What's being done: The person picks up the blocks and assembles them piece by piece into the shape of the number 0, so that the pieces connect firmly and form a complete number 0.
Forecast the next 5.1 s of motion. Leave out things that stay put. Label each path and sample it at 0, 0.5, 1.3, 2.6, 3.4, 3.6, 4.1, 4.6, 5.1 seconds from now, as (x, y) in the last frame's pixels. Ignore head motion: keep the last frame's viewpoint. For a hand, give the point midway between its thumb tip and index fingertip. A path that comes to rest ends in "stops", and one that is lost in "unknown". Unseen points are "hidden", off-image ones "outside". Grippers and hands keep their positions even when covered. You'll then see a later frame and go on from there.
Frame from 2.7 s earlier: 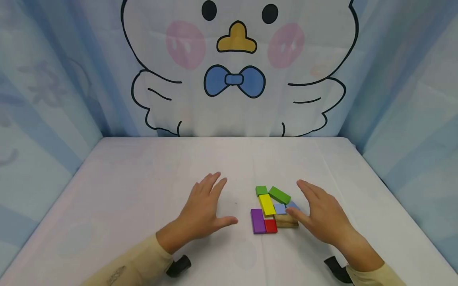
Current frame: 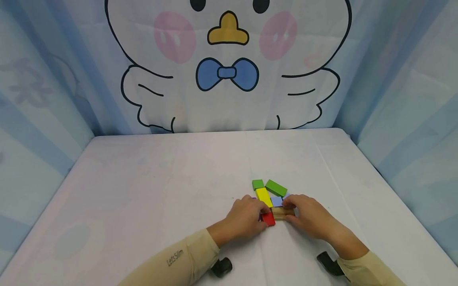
natural wood rectangular block: (283, 214) (284, 216) (285, 219) (281, 232) (277, 240) stops
red square block: (268, 219) (267, 224) (264, 221) (260, 222) (259, 226) stops
left hand: (268, 219) (267, 223) (265, 220) (261, 222) (259, 226) stops
right hand: (284, 212) (285, 215) (286, 218) (281, 230) (276, 238) stops

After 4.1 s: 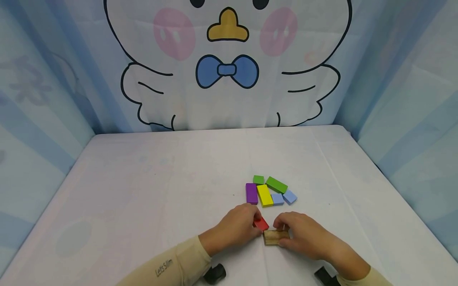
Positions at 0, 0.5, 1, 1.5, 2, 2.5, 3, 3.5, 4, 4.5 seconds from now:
right hand: (276, 235) (276, 235) (276, 235) (276, 236) (277, 238) (277, 238) (279, 230) (290, 207) (291, 198) (289, 196)

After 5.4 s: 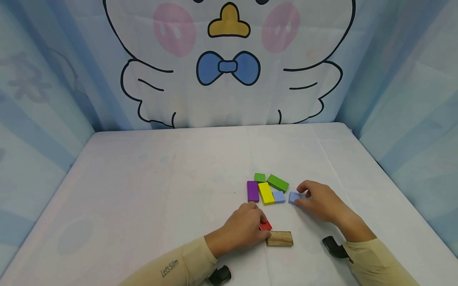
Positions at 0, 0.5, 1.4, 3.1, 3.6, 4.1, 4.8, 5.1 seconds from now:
light blue square block: (295, 198) (295, 198) (295, 206) (292, 222) (290, 224) stops
right hand: (296, 196) (297, 197) (296, 205) (293, 222) (291, 224) (291, 226) (291, 227) (290, 230)

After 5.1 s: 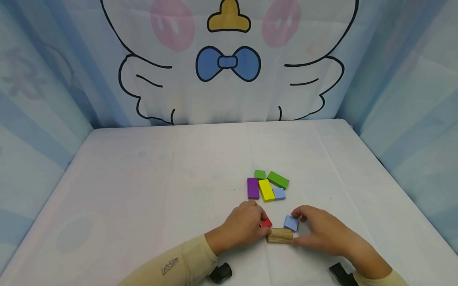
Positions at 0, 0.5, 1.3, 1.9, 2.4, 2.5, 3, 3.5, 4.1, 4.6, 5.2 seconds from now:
long green block: (278, 180) (278, 180) (278, 180) (278, 180) (278, 180) (277, 180) (277, 179) (282, 180) (286, 180) (291, 181) (290, 188)
right hand: (290, 227) (289, 229) (291, 222) (291, 187) (278, 175) (276, 175) (274, 175) (279, 174) (286, 178) (291, 180) (290, 186)

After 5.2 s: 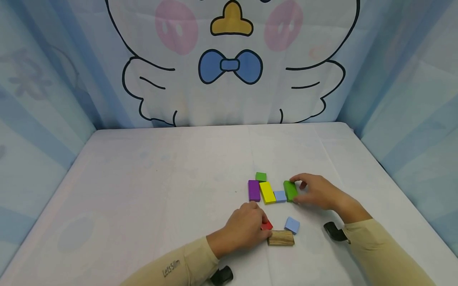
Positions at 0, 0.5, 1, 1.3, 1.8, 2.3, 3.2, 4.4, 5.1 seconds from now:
light blue square block: (280, 196) (275, 195) (270, 194) stops
long green block: (291, 191) (284, 191) (281, 190) (286, 192) (288, 197) (289, 202) (289, 205) stops
right hand: (291, 189) (285, 190) (281, 189) (287, 191) (289, 196) (289, 200) (289, 204) (290, 201) (273, 179)

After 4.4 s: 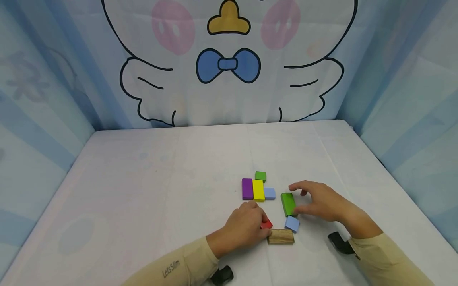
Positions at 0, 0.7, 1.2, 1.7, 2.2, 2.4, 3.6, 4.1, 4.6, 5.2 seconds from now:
small green square block: (260, 176) (260, 176) (260, 176) (260, 176) (260, 176) (260, 176) (268, 175) (269, 175) (270, 175) (277, 178)
right hand: (289, 199) (273, 178) (264, 172) (260, 172) (259, 174) (259, 174) (270, 172) (272, 172) (272, 172) (278, 176)

